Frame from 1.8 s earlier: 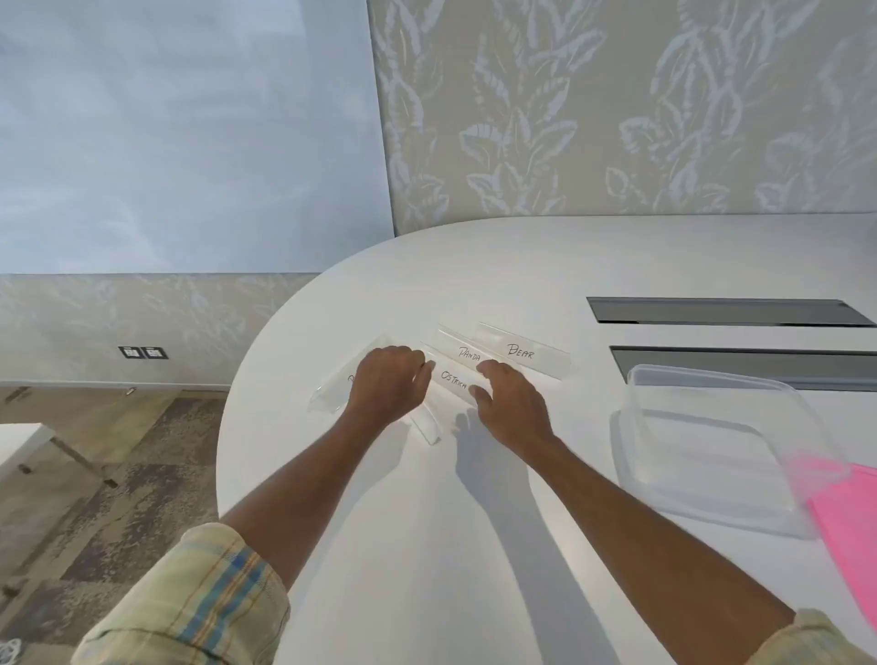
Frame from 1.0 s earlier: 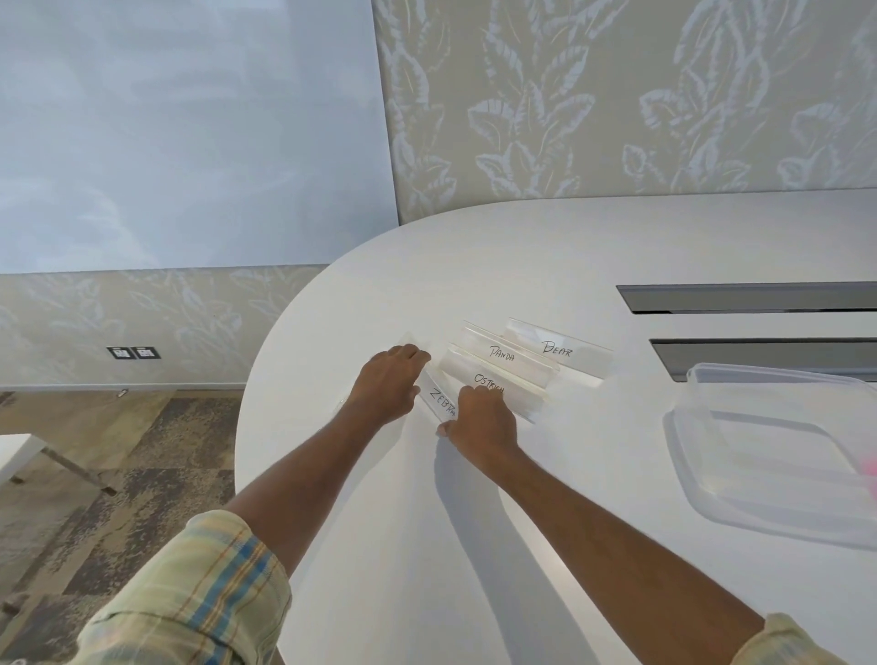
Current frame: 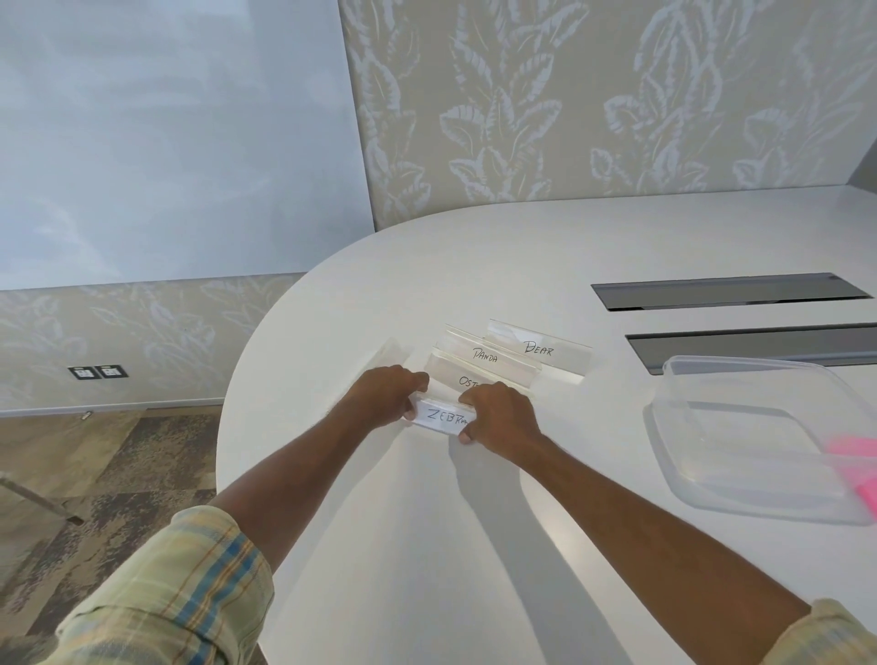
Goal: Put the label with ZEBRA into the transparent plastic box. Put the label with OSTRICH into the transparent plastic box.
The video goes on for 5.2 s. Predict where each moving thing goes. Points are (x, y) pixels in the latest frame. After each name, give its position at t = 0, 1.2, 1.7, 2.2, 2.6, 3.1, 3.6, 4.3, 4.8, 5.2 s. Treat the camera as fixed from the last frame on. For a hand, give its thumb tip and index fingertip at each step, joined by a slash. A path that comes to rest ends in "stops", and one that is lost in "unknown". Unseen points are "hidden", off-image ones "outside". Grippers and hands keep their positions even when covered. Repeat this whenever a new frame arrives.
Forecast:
ZEBRA label in clear holder: (444, 417) (674, 353) (782, 379) (752, 407) (740, 420) (735, 419) (742, 422) stops
left hand: (401, 406)/(415, 392) (615, 348)/(622, 332) (730, 379)/(714, 358) (707, 407)/(700, 387) (690, 412)/(688, 392) (686, 409)/(689, 387) (710, 352)/(692, 356) (481, 362)/(493, 357) (438, 375)/(455, 351) (437, 377)/(455, 353)
right hand: (462, 438)/(463, 401) (714, 385)/(688, 338) (821, 411)/(793, 368) (789, 435)/(756, 396) (779, 444)/(751, 410) (772, 433)/(748, 402) (766, 387)/(765, 373) (576, 379)/(576, 369) (502, 400)/(508, 374) (501, 408)/(506, 380)

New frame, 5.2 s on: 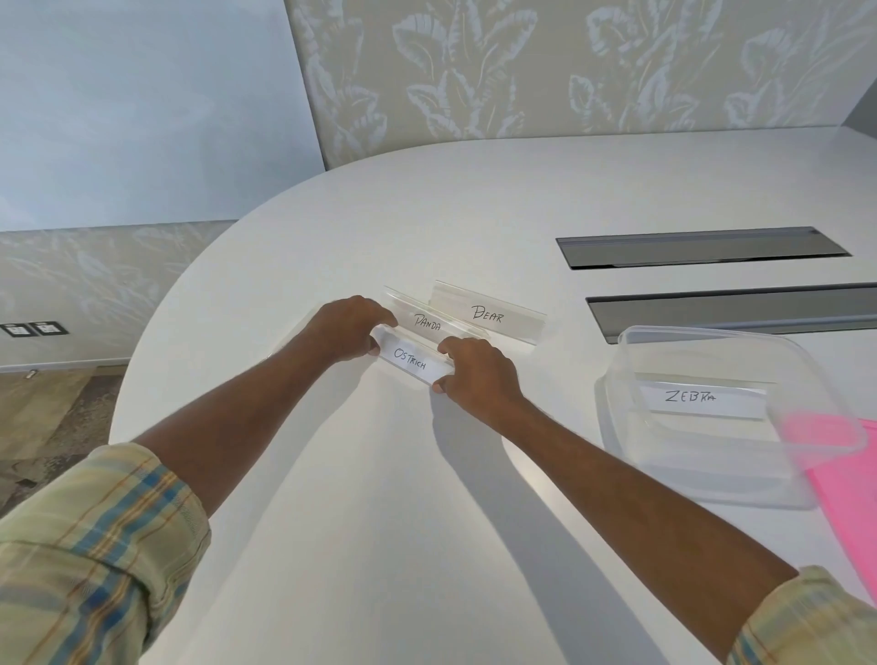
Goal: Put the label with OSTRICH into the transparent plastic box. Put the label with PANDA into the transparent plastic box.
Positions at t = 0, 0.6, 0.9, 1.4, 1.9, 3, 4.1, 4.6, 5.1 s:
OSTRICH label in clear holder: (410, 357) (415, 363) (430, 366) (507, 340) (649, 335) (725, 420) (719, 442) stops
left hand: (369, 348)/(392, 320) (356, 351)/(378, 342) (372, 359)/(391, 349) (446, 335)/(459, 316) (580, 328)/(590, 306) (672, 422)/(665, 387) (708, 370)/(696, 363) (565, 312)/(561, 317) (431, 302)/(436, 294)
right hand: (438, 384)/(446, 352) (455, 382)/(452, 350) (480, 384)/(474, 355) (563, 359)/(545, 325) (716, 365)/(692, 327) (785, 438)/(758, 407) (754, 405)/(752, 386) (649, 343)/(652, 344) (517, 331)/(520, 319)

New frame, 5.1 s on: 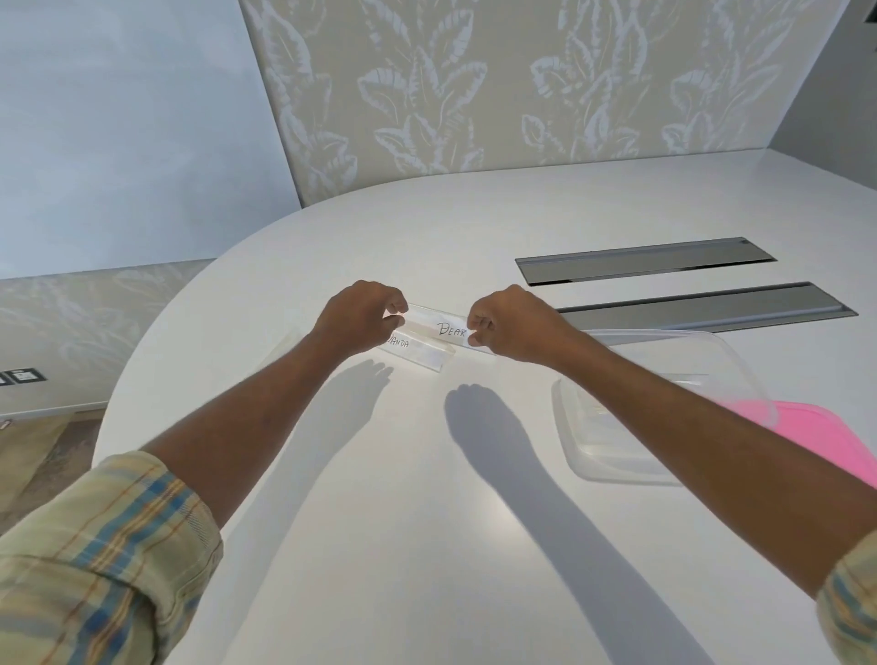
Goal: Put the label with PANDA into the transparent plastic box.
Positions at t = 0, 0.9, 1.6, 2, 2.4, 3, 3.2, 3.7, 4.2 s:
PANDA label in clear holder: (404, 346) (399, 341) (403, 338) (427, 316) (496, 305) (638, 322) (659, 336) (659, 368) (644, 387)
left hand: (395, 320)/(399, 313) (360, 335)/(380, 319) (353, 333)/(374, 327) (371, 310)/(393, 302) (437, 302)/(454, 283) (579, 328)/(581, 299) (606, 341)/(602, 314) (606, 371)/(612, 342) (594, 389)/(603, 362)
right hand: (473, 341)/(475, 330) (425, 359)/(442, 347) (443, 356)/(452, 343) (473, 336)/(479, 316) (543, 328)/(543, 296) (697, 348)/(686, 317) (716, 360)/(706, 325) (712, 379)/(696, 347) (698, 394)/(683, 369)

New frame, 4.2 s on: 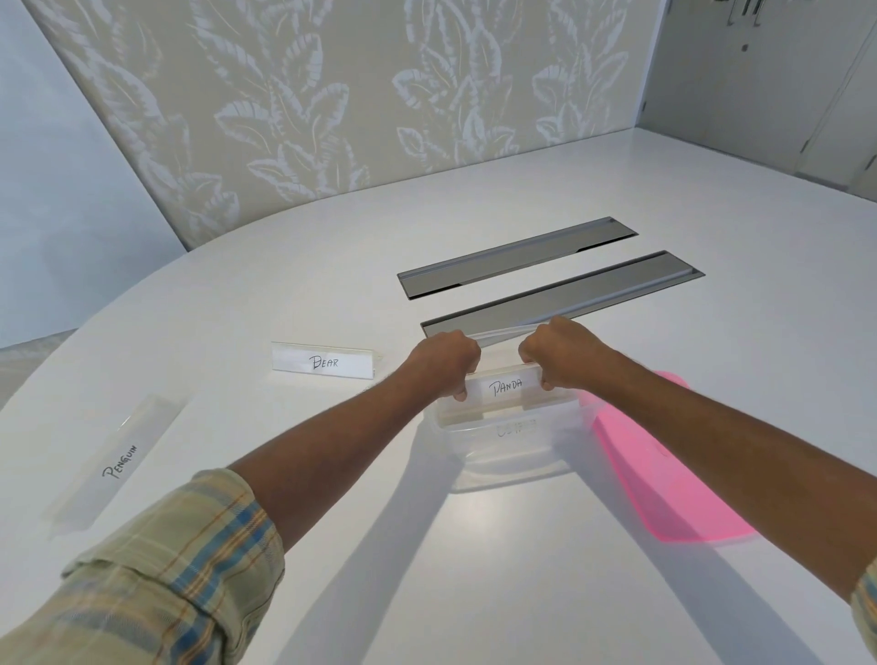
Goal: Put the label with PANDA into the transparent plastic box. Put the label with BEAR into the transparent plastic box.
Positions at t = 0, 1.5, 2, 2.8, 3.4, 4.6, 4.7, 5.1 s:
BEAR label in clear holder: (322, 361) (322, 361) (324, 362) (320, 363) (321, 353) (493, 359) (508, 366) (520, 396)
left hand: (456, 398)/(464, 369) (268, 352)/(286, 344) (276, 354)/(284, 334) (276, 365)/(296, 349) (267, 360)/(285, 341) (448, 370)/(451, 344) (464, 379)/(465, 346) (480, 413)/(478, 380)
right hand: (554, 383)/(539, 360) (360, 337)/(372, 330) (342, 366)/(350, 338) (351, 375)/(354, 365) (359, 359)/(354, 338) (540, 370)/(527, 341) (553, 376)/(538, 343) (567, 401)/(549, 375)

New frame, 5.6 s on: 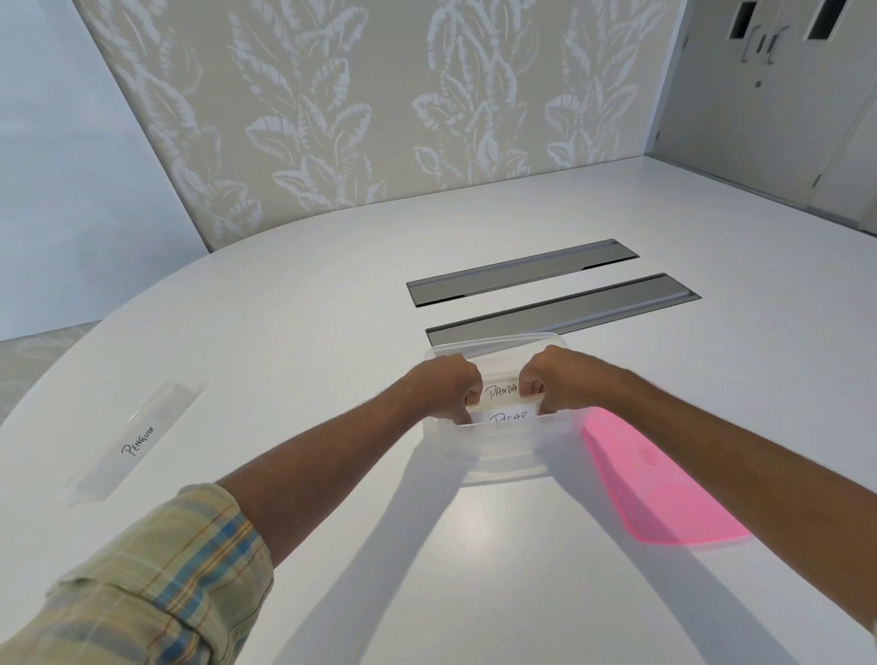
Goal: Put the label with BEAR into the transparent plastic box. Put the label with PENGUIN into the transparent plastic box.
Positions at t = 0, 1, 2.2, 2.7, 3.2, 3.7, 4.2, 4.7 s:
PENGUIN label in clear holder: (137, 440) (137, 440) (135, 436) (140, 437) (147, 439) (167, 433) (225, 401) (345, 363)
left hand: (461, 421)/(467, 404) (404, 371)/(397, 377) (121, 451)/(95, 441) (117, 465)/(102, 467) (115, 467)/(104, 469) (117, 460)/(121, 453) (175, 421)/(196, 395) (289, 379)/(318, 362)
right hand: (550, 413)/(531, 394) (462, 334)/(460, 342) (178, 404)/(168, 391) (175, 407)/(155, 399) (182, 407)/(169, 403) (201, 414)/(195, 400) (267, 388)/(261, 369) (385, 361)/(382, 336)

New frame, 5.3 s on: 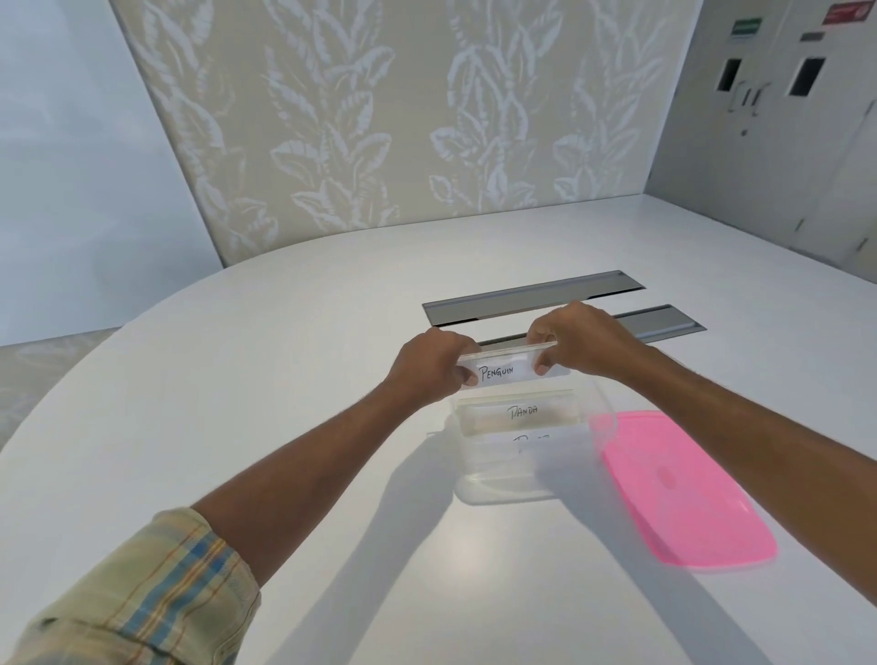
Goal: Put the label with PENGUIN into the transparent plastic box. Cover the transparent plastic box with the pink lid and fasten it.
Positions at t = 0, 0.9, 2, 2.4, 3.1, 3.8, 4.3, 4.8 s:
PENGUIN label in clear holder: (503, 367) (519, 404) (521, 412) (521, 412) (521, 412) (521, 412) hidden hidden
pink plastic lid: (678, 485) (678, 485) (678, 485) (678, 485) (683, 477) (683, 394) (616, 371) (546, 377)
left hand: (462, 377)/(476, 358) (487, 415)/(491, 388) (671, 456)/(666, 431) (720, 572)/(709, 530) (724, 541)/(729, 536) (652, 418)/(666, 410) (557, 379)/(563, 366) (477, 384)/(489, 384)
right hand: (541, 372)/(537, 349) (566, 397)/(554, 388) (657, 388)/(660, 380) (711, 464)/(720, 454) (742, 463)/(739, 454) (731, 403)/(725, 410) (696, 382)/(694, 396) (632, 372)/(630, 374)

